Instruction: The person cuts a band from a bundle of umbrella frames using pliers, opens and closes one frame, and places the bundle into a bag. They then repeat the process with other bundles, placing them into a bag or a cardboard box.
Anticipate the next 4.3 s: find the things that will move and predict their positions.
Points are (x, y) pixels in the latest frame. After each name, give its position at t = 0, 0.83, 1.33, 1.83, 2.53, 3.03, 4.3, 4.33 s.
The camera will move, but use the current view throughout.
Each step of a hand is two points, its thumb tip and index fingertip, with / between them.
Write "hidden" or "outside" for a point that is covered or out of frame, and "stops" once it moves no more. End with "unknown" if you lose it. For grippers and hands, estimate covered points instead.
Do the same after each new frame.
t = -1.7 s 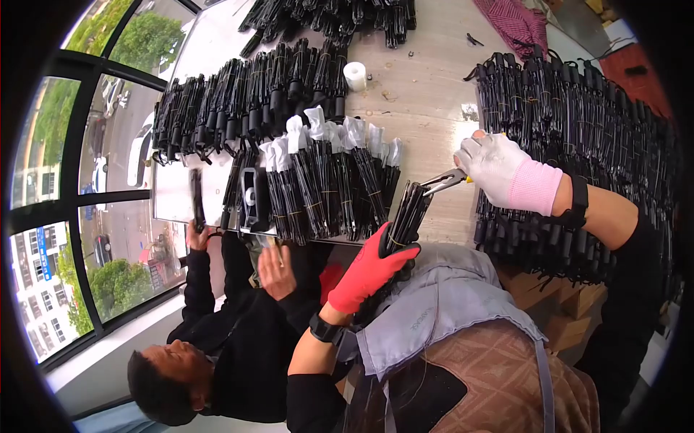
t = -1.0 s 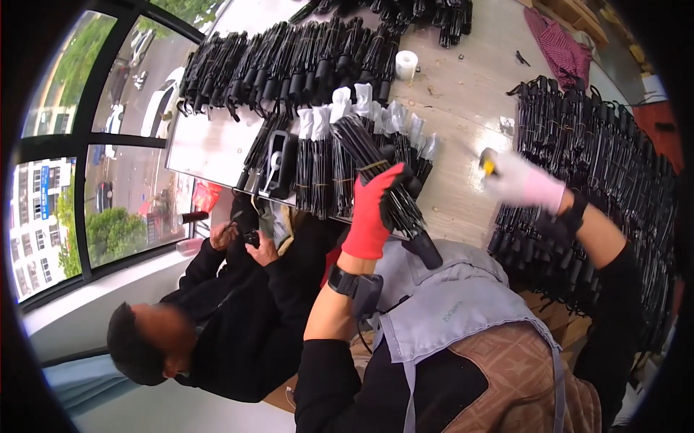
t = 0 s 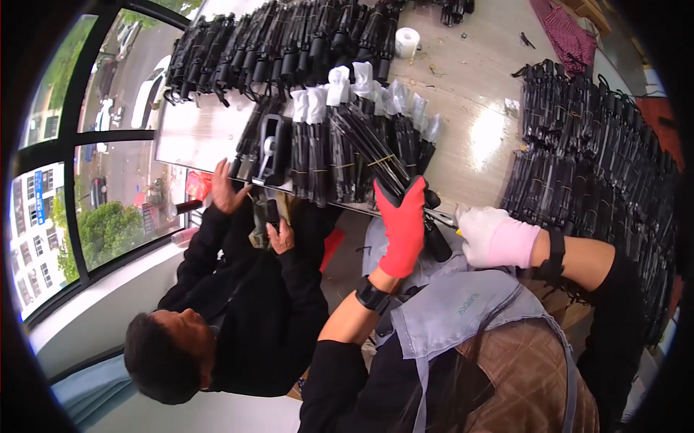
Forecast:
yellow-handled pliers: (450, 223) (469, 187) stops
black folding umbrella frame: (390, 179) (236, 142) hidden hidden hidden hidden hidden hidden
black folding umbrella frame: hidden hidden hidden (588, 250) (563, 156) (489, 135) (494, 167) (494, 168)
left hand: (420, 180)/(406, 172) (242, 156)/(230, 142) (252, 144)/(224, 123) (303, 114)/(265, 105) (577, 159)/(571, 140) (503, 161)/(487, 132) (500, 168)/(506, 165) (499, 166)/(506, 164)
right hand: (472, 241)/(466, 216) (483, 206)/(488, 202) (565, 253)/(571, 251) (585, 271)/(594, 277) (556, 226)/(570, 213) (510, 134)/(520, 105) (514, 130)/(500, 108) (514, 130)/(499, 108)

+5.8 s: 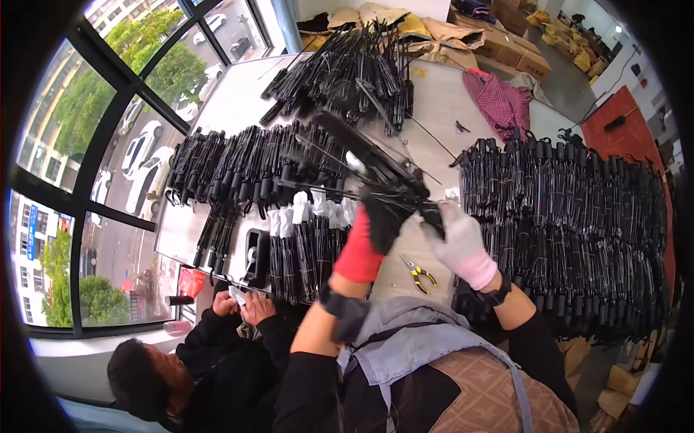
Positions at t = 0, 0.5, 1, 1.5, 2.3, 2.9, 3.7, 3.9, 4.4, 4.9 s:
black folding umbrella frame: (385, 175) (385, 165) (452, 93) outside (444, 134) (435, 115) outside outside (357, 110) (408, 143)
left hand: (368, 168)/(402, 146) (402, 151)/(409, 155) (456, 121)/(445, 112) (466, 147)/(456, 148) (431, 94)/(435, 105) (431, 109)/(434, 102) (447, 132)/(448, 140) (458, 146)/(453, 148) (264, 51)/(318, 42) (416, 120)/(429, 120)
right hand: (425, 231)/(419, 228) (420, 218)/(418, 224) (455, 171)/(440, 160) (429, 199)/(437, 174) (486, 202)/(463, 206) (465, 175)/(447, 179) (442, 179)/(429, 169) (447, 187)/(439, 172) (489, 272)/(470, 275) (455, 209)/(443, 200)

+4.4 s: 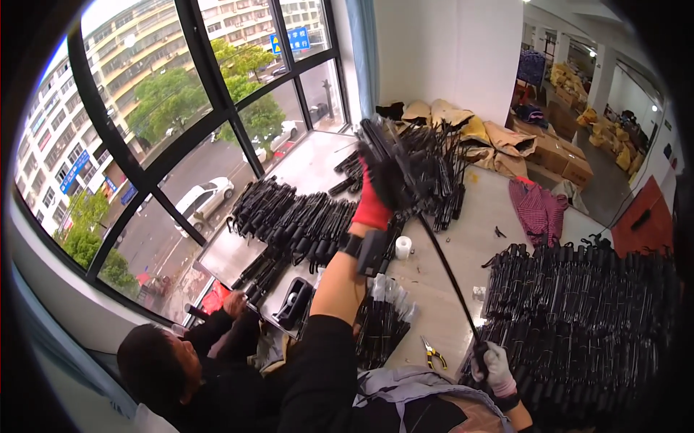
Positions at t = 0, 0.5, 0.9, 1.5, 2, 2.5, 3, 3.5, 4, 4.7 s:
black folding umbrella frame: (412, 206) (444, 237) (422, 280) (369, 295) (276, 282) hidden hidden hidden hidden hidden
black folding umbrella frame: hidden hidden hidden hidden hidden (579, 369) (462, 306) (388, 316) (391, 307) (419, 268)
left hand: (359, 145)/(394, 147) (451, 219)/(461, 221) (440, 284)/(440, 277) (374, 304)/(365, 282) (284, 275)/(271, 263) (459, 332)/(461, 323) (467, 280)/(477, 278) (404, 311)/(395, 294) (397, 323)/(390, 302) (413, 259)/(433, 251)
right hand: (490, 348)/(475, 352) (471, 295)/(463, 288) (486, 271)/(479, 257) (417, 309)/(412, 312) (544, 373)/(547, 374) (570, 388)/(581, 385) (450, 372)/(458, 360) (420, 306)/(423, 298) (409, 314)/(412, 314) (443, 319)/(433, 323)

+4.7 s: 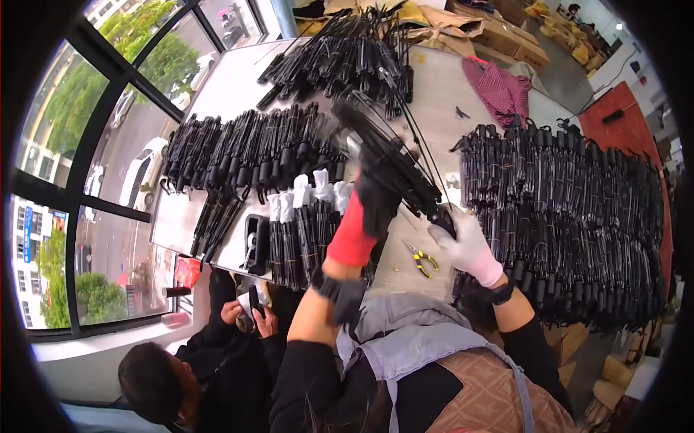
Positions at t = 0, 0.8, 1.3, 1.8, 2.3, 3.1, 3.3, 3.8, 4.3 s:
black folding umbrella frame: (396, 168) (392, 139) (450, 58) (396, 74) (351, 35) (420, 110) (411, 119) outside (345, 68)
left hand: (389, 159)/(411, 143) (416, 134)/(417, 139) (480, 90)/(456, 74) (436, 135)/(436, 136) (437, 141)/(432, 142) (430, 90)/(436, 93) (435, 107)/(433, 102) (446, 120)/(448, 127) (296, 145)/(304, 127)
right hand: (440, 229)/(426, 234) (429, 203)/(422, 204) (467, 139)/(450, 134) (424, 173)/(427, 152) (439, 182)/(432, 178) (473, 175)/(453, 172) (459, 186)/(440, 187) (439, 172)/(438, 152) (480, 224)/(465, 226)

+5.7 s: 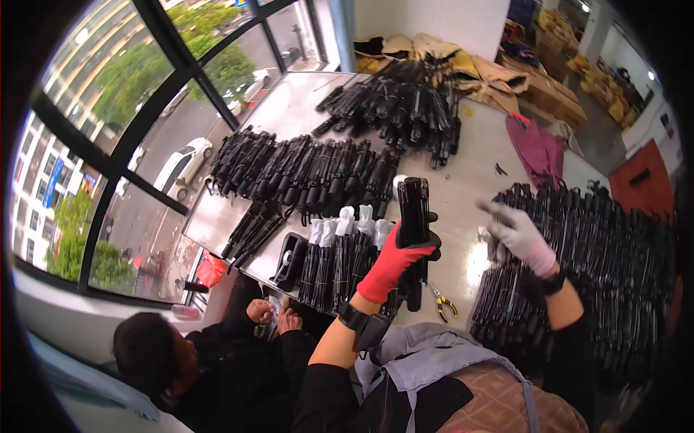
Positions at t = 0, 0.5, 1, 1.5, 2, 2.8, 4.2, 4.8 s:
yellow-handled pliers: (444, 304) (444, 304) (440, 300) (430, 324) (425, 330) (452, 311) stops
black folding umbrella frame: (414, 238) (431, 253) (389, 284) (382, 294) (384, 292) (352, 283) hidden hidden
black folding umbrella frame: hidden hidden hidden hidden hidden hidden (560, 335) (482, 258)
left hand: (434, 241)/(432, 221) (429, 271)/(428, 242) (402, 273)/(398, 265) (395, 284)/(388, 279) (398, 282)/(391, 279) (350, 271)/(348, 268) (497, 314)/(508, 287) (495, 270)/(491, 260)
right hand: (489, 229)/(479, 212) (450, 248)/(446, 235) (438, 308)/(447, 297) (437, 332)/(431, 321) (434, 342)/(431, 328) (446, 311)/(447, 309) (558, 349)/(553, 351) (516, 294)/(520, 286)

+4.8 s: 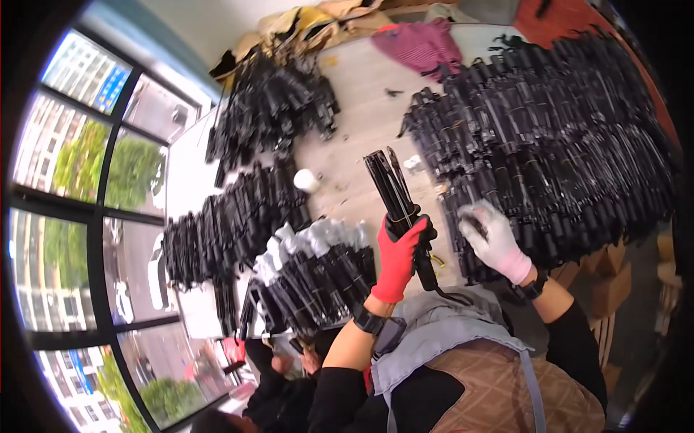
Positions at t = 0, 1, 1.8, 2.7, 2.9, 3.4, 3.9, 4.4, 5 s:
black folding umbrella frame: (401, 214) (342, 282) (291, 215) (265, 98) (160, 82) (163, 112) (175, 91) (204, 128) (166, 119)
left hand: (421, 218)/(415, 207) (353, 290)/(348, 279) (282, 209)/(301, 188) (328, 142)/(332, 131) (328, 171)/(331, 167) (340, 188)/(341, 181) (333, 187)/(332, 165) (125, 178)/(127, 173) (318, 190)/(333, 180)
right hand: (462, 229)/(464, 215) (408, 212)/(408, 230) (349, 251)/(356, 247) (353, 179)/(344, 156) (356, 205)/(339, 181) (361, 208)/(351, 203) (370, 187)/(360, 197) (437, 241)/(421, 253) (368, 239)/(361, 245)

